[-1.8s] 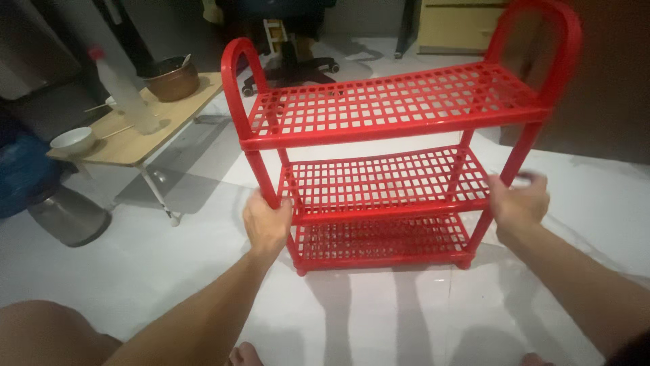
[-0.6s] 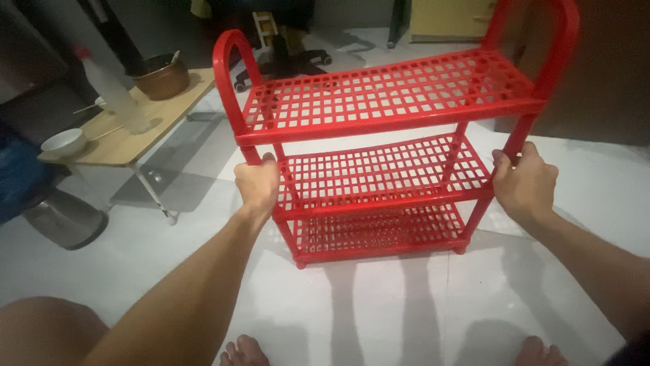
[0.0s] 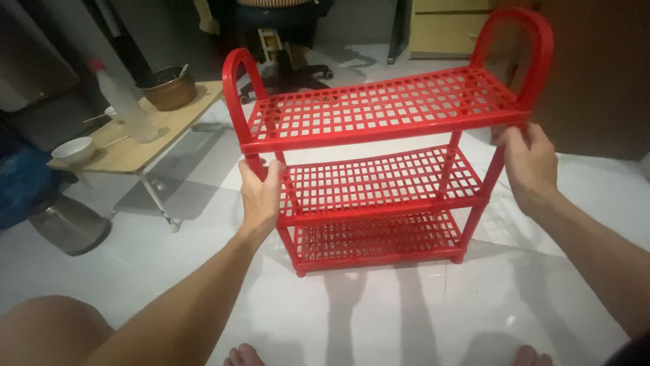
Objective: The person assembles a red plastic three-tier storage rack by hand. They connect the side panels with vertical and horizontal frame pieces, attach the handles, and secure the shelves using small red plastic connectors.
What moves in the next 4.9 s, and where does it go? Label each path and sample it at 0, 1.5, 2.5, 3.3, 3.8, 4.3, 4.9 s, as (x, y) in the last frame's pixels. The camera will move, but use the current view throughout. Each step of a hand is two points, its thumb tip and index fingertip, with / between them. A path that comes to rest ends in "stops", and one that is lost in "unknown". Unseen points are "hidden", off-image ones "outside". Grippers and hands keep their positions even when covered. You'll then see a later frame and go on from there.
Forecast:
red plastic three-tier rack: (382, 166) (347, 170) (360, 166) (349, 163) (337, 168) (332, 168) (330, 165)
left hand: (276, 161)/(261, 158) (435, 132)/(418, 101) (437, 65)/(423, 123) (297, 79)/(314, 122) (246, 79)/(273, 126) (241, 90)/(267, 124) (351, 154)/(359, 168)
right hand: (508, 134)/(505, 131) (465, 131)/(451, 148) (464, 116)/(449, 121) (404, 137)/(402, 128) (397, 121)/(395, 138) (372, 143)/(356, 159) (375, 139)/(360, 157)

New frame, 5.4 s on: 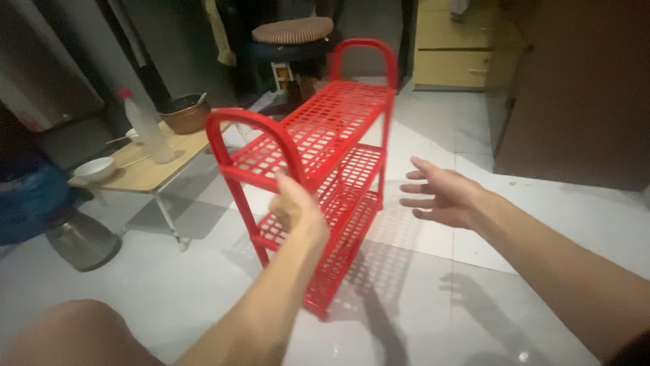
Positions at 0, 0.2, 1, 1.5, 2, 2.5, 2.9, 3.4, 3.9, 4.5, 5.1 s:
red plastic three-tier rack: (320, 178) (336, 179) (370, 196) (365, 196) (370, 194) (372, 194) (373, 191) (369, 190) (339, 197) (358, 199) (360, 202)
left hand: (278, 172)/(301, 186) (253, 164)/(274, 162) (227, 163)/(246, 177) (220, 174)/(242, 169) (249, 171)/(257, 171) (257, 172)/(265, 174) (256, 170)/(262, 172) (252, 167)/(257, 166) (324, 155)/(326, 163) (318, 139)/(327, 140) (319, 143)/(323, 143)
right hand: (413, 161)/(407, 178) (432, 148)/(431, 165) (488, 143)/(481, 160) (486, 141)/(477, 158) (485, 142)/(480, 164) (483, 136)/(481, 161) (485, 135)/(480, 160) (485, 137)/(475, 163) (472, 187)/(457, 185) (450, 151)/(449, 156) (442, 156)/(432, 163)

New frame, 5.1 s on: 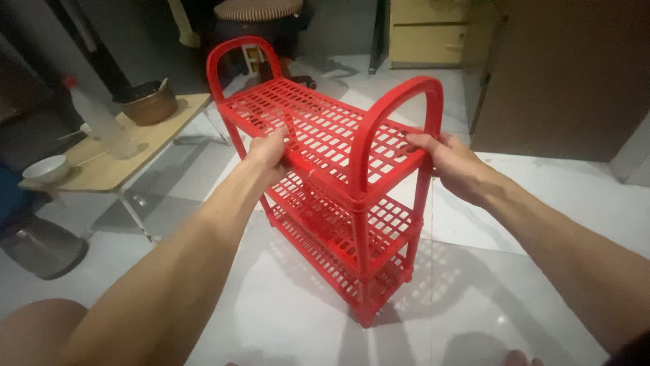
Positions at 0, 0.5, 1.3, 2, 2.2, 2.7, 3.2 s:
red plastic three-tier rack: (331, 186) (332, 181) (328, 183) (328, 176) (326, 174) (319, 180) (315, 180)
left hand: (285, 126)/(290, 125) (327, 149)/(331, 158) (316, 140)/(321, 158) (327, 161)/(354, 160) (330, 160)/(354, 166) (290, 167)/(314, 169) (260, 160)/(289, 175)
right hand: (412, 133)/(402, 141) (415, 126)/(407, 140) (412, 137)/(399, 169) (390, 146)/(384, 163) (391, 151)/(384, 166) (402, 152)/(400, 169) (492, 288)/(498, 283)

